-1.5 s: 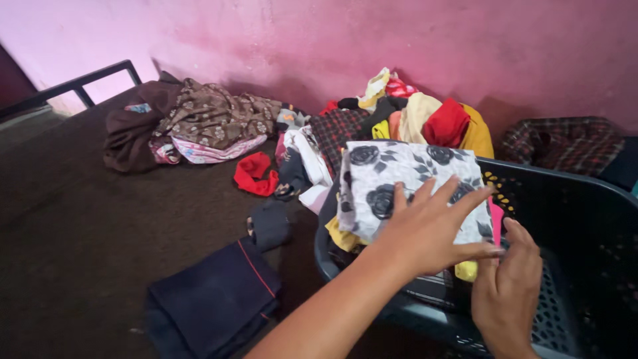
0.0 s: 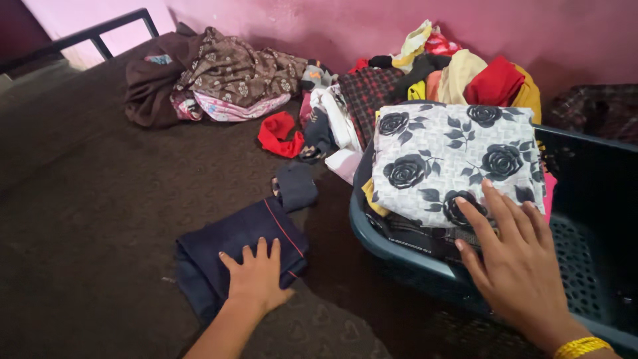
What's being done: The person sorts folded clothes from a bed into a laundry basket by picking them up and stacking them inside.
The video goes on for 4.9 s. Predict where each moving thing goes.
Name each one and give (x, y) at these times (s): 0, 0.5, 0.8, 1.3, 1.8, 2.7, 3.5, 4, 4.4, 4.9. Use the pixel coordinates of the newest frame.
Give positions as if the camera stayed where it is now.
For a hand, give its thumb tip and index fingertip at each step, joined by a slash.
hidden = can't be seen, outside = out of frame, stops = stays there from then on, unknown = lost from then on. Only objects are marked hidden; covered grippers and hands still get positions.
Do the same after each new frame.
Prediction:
folded navy garment with red stripe: (242, 257) (236, 255) (237, 234) (476, 91) (493, 143) (462, 149) (472, 152) stops
dark teal laundry basket: (528, 239) (528, 239) (528, 239) (528, 239) (528, 239) (528, 239) (528, 239) (518, 236) (503, 228) (351, 226)
left hand: (289, 296)/(273, 241) (263, 293)/(277, 243) (236, 240)/(240, 206) (463, 145)/(502, 80) (467, 191)/(462, 161) (455, 193)/(464, 142) (403, 168)/(382, 134) (381, 177)/(342, 185) (356, 194)/(319, 205) (171, 211)/(147, 223)
right hand: (459, 244)/(463, 200) (454, 243)/(457, 201) (461, 244)/(465, 200) (508, 225)/(540, 193) (523, 208)/(560, 177) (484, 194)/(487, 155) (466, 229)/(489, 177) (429, 284)/(421, 231) (416, 301)/(402, 265) (386, 316)/(365, 302)

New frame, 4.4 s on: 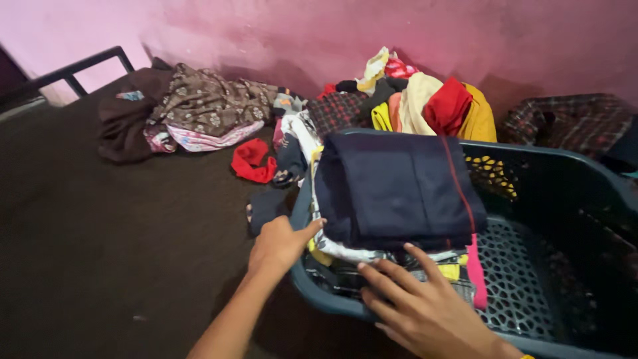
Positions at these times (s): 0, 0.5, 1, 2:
dark teal laundry basket: (469, 244) (326, 253) (302, 248) (236, 251)
left hand: (323, 223)/(290, 236) (137, 255)/(113, 268) (16, 192)/(13, 170) (438, 262)/(428, 255)
right hand: (383, 328)/(367, 292) (358, 345)/(338, 332) (431, 317)/(420, 310) (397, 329)/(398, 320)

